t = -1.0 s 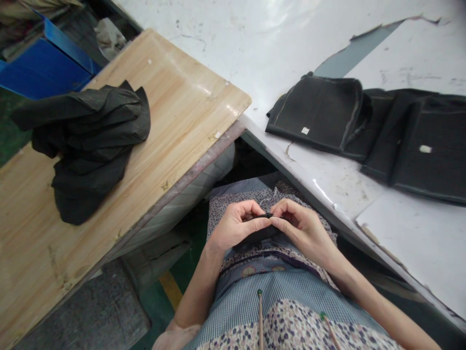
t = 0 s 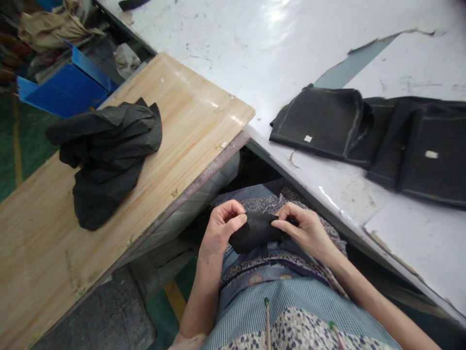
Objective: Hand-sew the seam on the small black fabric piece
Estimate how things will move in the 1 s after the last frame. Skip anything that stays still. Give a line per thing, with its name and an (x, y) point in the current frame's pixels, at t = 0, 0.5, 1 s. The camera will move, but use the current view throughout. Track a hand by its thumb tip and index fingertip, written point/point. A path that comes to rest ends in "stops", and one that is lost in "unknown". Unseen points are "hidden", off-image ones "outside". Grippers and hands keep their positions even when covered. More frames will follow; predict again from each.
left hand: (246, 216)/(241, 221) (233, 211)/(230, 216) (218, 204)/(216, 211)
right hand: (272, 221)/(281, 225) (280, 221)/(289, 221) (284, 201)/(289, 213)

